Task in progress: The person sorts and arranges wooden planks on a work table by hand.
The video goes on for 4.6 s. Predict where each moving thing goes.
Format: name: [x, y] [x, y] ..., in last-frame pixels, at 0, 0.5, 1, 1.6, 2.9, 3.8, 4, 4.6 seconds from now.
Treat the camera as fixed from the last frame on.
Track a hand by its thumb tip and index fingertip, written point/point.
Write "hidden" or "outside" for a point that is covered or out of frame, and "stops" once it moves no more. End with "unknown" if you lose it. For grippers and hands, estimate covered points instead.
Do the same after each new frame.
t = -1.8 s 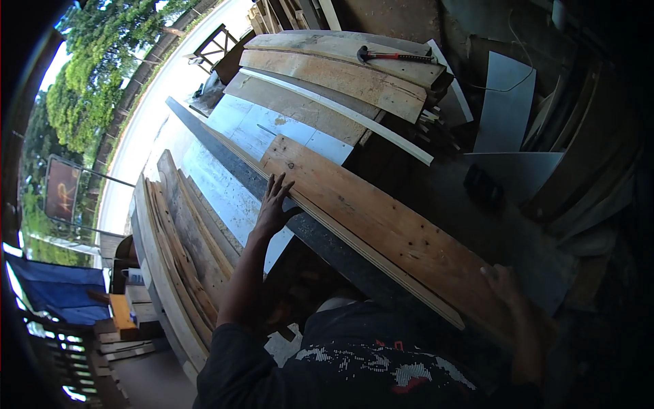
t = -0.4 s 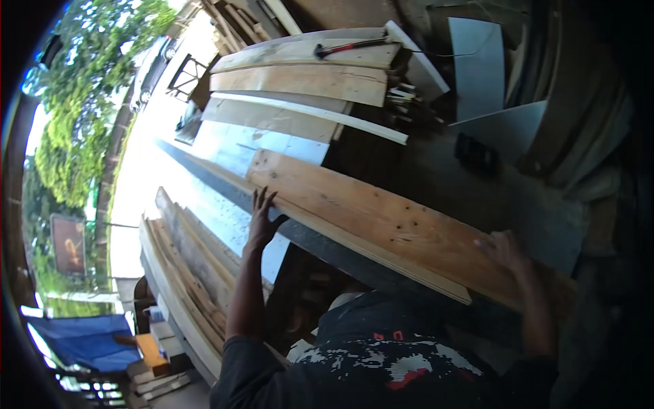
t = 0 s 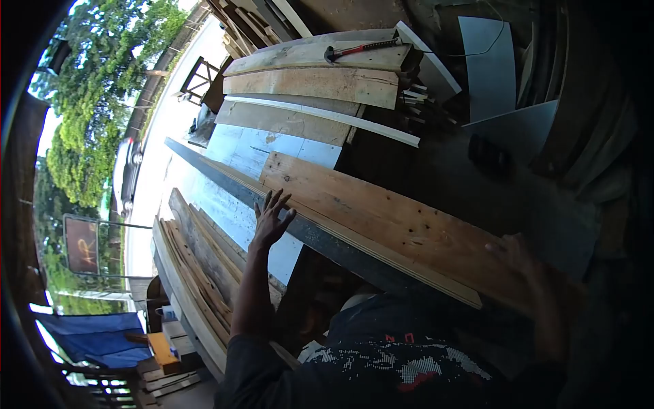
wide reddish-brown knotty plank: [404, 227] [398, 226] [378, 216] [373, 211] [341, 193] [307, 182] [303, 182] [285, 174]
long tan plywood strip: [332, 229] [332, 229] [332, 229] [332, 229] [291, 199] [276, 194] [274, 194] [268, 190]
left hand: [296, 212]/[289, 196] [365, 197]/[353, 176] [363, 202]/[352, 174] [353, 204]/[344, 172] [269, 202]/[256, 198] stops
right hand: [490, 247]/[505, 248] [488, 244]/[502, 247] [487, 245]/[502, 249] [479, 240]/[493, 246] [434, 224]/[448, 215] [381, 201]/[410, 207] [375, 198]/[405, 204] [343, 185]/[376, 192]

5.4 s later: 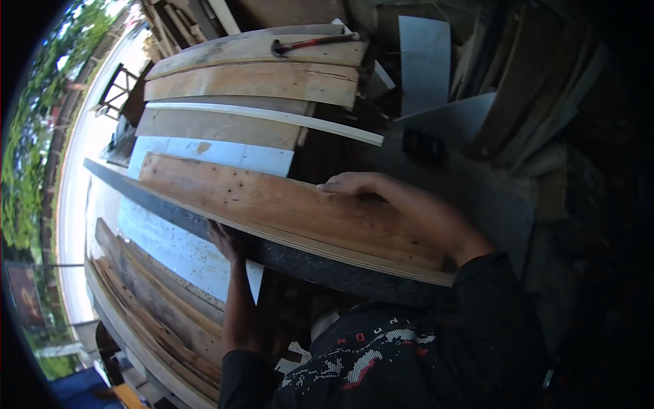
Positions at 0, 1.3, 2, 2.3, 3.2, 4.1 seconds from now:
wide reddish-brown knotty plank: [276, 204] [235, 194] [217, 197] [199, 203] [191, 202] [210, 184]
long tan plywood strip: [255, 230] [226, 218] [217, 212] [205, 222] [203, 218] [189, 207]
left hand: [222, 222]/[208, 215] [219, 222]/[208, 215] [218, 224]/[207, 218] [217, 225]/[205, 220] [211, 228]/[201, 221] [231, 192]/[227, 198]
right hand: [319, 189]/[328, 191] [370, 210]/[388, 207] [350, 215]/[358, 196] [339, 271]/[345, 256] [269, 230]/[277, 208] [393, 210]/[398, 204]

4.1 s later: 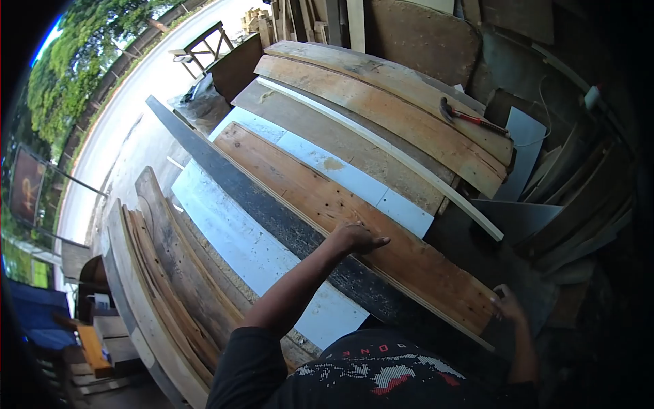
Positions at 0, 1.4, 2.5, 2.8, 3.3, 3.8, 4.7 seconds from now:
wide reddish-brown knotty plank: [342, 213] [323, 201] [313, 188] [308, 184] [299, 179] [292, 179] [281, 174]
long tan plywood strip: [322, 231] [305, 219] [294, 209] [290, 205] [286, 202] [283, 199] [276, 195]
left hand: [390, 242]/[365, 239] [374, 234]/[356, 231] [347, 213]/[331, 206] [330, 213]/[323, 203] [317, 201]/[309, 196] [307, 168]/[298, 179] [287, 160]/[279, 166]
right hand: [493, 297]/[495, 293] [484, 292]/[485, 290] [463, 276]/[463, 272] [457, 270]/[457, 267] [445, 260]/[443, 257] [436, 253]/[434, 251] [416, 240]/[415, 238]

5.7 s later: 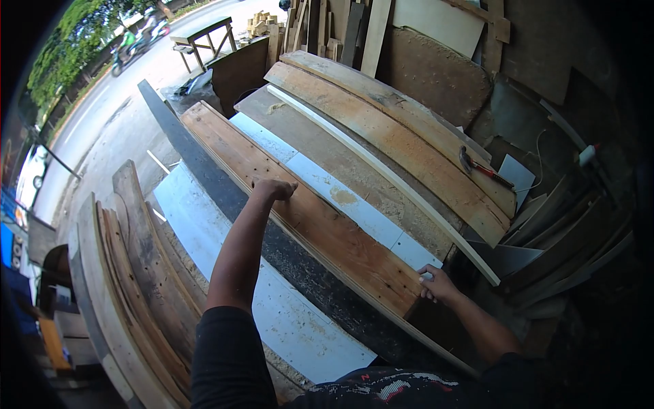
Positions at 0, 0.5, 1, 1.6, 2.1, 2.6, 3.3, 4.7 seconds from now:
wide reddish-brown knotty plank: [291, 198] [287, 194] [284, 191] [272, 187] [282, 193] [284, 191] [297, 202] [271, 184]
long tan plywood strip: [281, 222] [280, 218] [274, 215] [267, 210] [273, 219] [281, 219] [270, 227] [267, 208]
right hand: [421, 279]/[418, 276] [416, 276]/[413, 272] [411, 272]/[408, 268] [400, 263]/[398, 260] [406, 266]/[410, 252] [376, 310]/[380, 303] [406, 268]/[414, 263] [384, 258]/[384, 249]

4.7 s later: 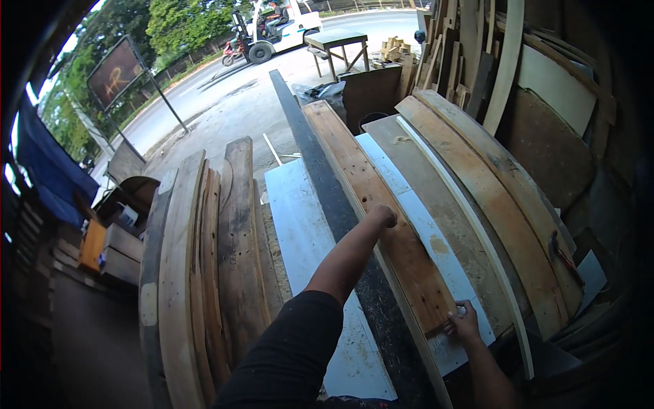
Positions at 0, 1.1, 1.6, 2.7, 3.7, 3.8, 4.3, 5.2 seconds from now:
wide reddish-brown knotty plank: [380, 210] [386, 217] [382, 212] [368, 196] [363, 181] [362, 179] stops
long tan plywood strip: [368, 230] [365, 234] [364, 234] [362, 221] [359, 211] [360, 209] [355, 201] [355, 210]
left hand: [390, 218]/[388, 217] [391, 218]/[383, 216] [389, 214]/[384, 214] [377, 197]/[375, 197] [367, 184]/[367, 183] [367, 185]/[366, 183] [394, 214]/[389, 206] [383, 241]/[363, 224]
right hand: [450, 313]/[454, 305] [442, 325]/[438, 329] [428, 322]/[425, 325] [414, 299]/[412, 301] [403, 277]/[402, 280] [402, 276]/[401, 279] [405, 274]/[402, 275] [410, 247]/[411, 251]

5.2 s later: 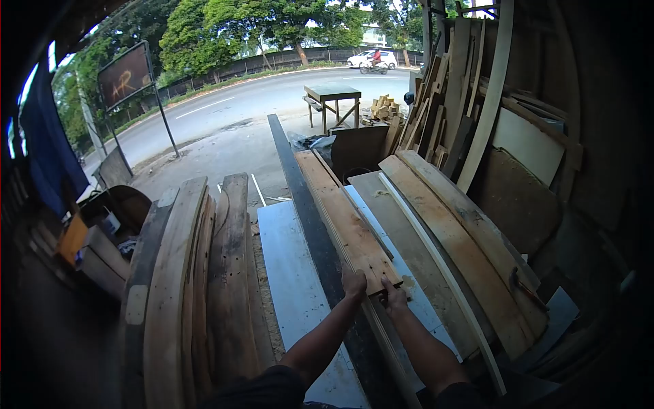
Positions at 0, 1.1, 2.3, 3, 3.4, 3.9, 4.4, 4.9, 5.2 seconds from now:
wide reddish-brown knotty plank: [345, 217] [381, 294] outside [272, 382] [256, 360] [255, 385] outside outside outside
long tan plywood strip: [339, 245] [299, 316] hidden [116, 403] [122, 374] [128, 365] [128, 365] hidden hidden
left hand: [361, 271]/[345, 257] [279, 312]/[271, 293] unknown
right hand: [383, 278]/[384, 283] [467, 393]/[482, 378] outside outside outside outside outside unknown

